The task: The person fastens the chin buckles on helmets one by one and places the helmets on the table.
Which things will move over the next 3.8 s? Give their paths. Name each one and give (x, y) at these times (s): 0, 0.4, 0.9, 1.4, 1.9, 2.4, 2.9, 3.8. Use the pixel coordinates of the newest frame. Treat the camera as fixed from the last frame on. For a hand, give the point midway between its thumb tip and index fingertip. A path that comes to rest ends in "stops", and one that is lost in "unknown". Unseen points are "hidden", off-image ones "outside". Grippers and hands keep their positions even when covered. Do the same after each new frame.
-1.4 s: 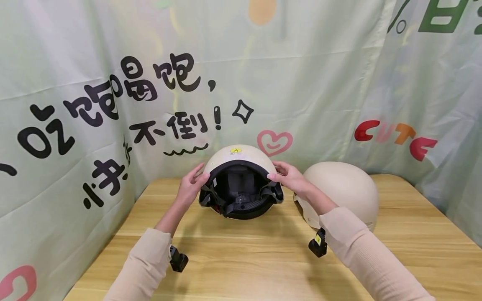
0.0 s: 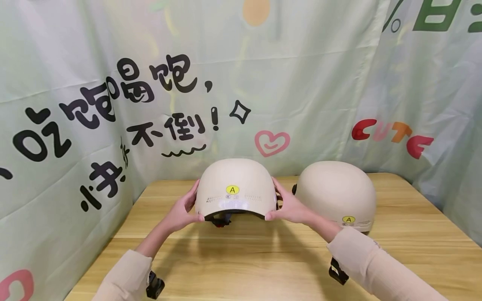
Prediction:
cream helmet with chin strap: (236, 191) (235, 201) (235, 209) (235, 212) (235, 210) (233, 209) (233, 209) (229, 205)
left hand: (206, 197) (205, 213) (206, 223) (207, 225) (208, 223) (208, 222) (211, 219) (210, 213)
right hand: (268, 194) (269, 205) (268, 217) (268, 219) (267, 217) (264, 218) (261, 216) (256, 212)

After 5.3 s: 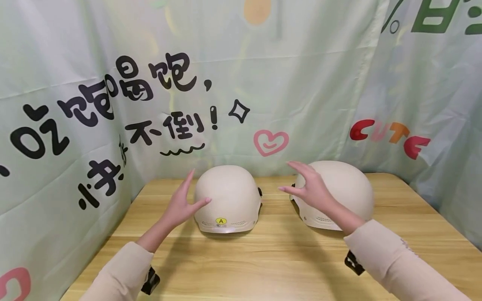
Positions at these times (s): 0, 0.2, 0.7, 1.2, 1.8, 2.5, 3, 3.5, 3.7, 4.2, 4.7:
left hand: (205, 184) (211, 181) (241, 184) (279, 196) (304, 204) (314, 209) (315, 210) (312, 212) (311, 213) (307, 209) (307, 194)
right hand: (289, 177) (299, 174) (320, 178) (348, 189) (371, 198) (370, 208) (371, 210) (371, 214) (370, 216) (372, 214) (371, 200)

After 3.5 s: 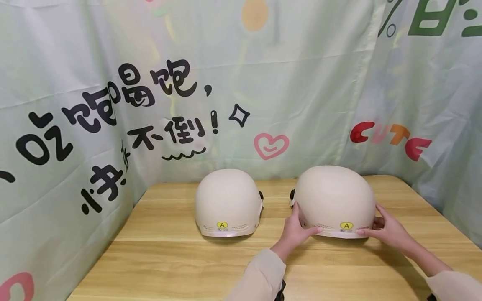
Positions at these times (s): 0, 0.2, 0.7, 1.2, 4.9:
cream helmet with chin strap: (334, 202) (333, 204) (331, 202) (329, 192) (315, 192)
left hand: (313, 215) (312, 215) (308, 211) (308, 196) (277, 175)
right hand: (372, 216) (372, 218) (373, 217) (372, 202) unknown

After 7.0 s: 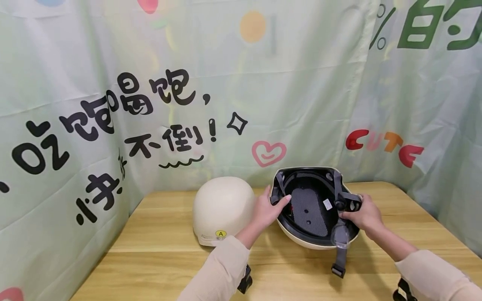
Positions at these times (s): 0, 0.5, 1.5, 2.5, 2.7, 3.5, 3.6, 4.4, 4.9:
left hand: (285, 190) (293, 189) (309, 217) (305, 229) (307, 230) (305, 215) (305, 213) (299, 201) (294, 199)
right hand: (354, 208) (356, 204) (351, 184) (337, 182) (338, 181) (351, 187) (353, 189) (359, 201) (355, 204)

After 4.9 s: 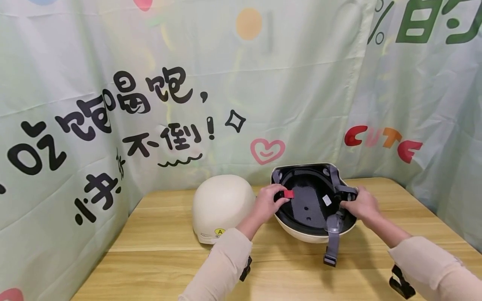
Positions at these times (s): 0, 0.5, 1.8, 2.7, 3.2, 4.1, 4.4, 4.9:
right hand: (354, 200) (351, 191) (334, 257) (334, 264) (326, 266) (319, 220) (318, 207) (315, 196)

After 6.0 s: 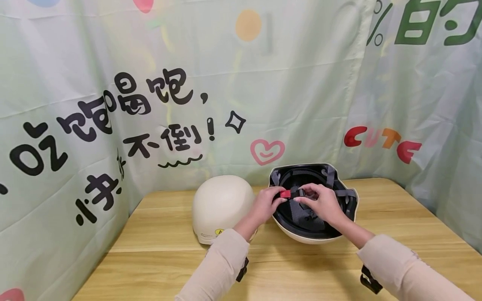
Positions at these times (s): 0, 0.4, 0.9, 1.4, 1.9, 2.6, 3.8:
left hand: (291, 196) (293, 196) (290, 197) (291, 198) (291, 200) (292, 200) (275, 173)
right hand: (303, 196) (305, 197) (303, 200) (301, 199) (300, 200) (298, 199) (355, 169)

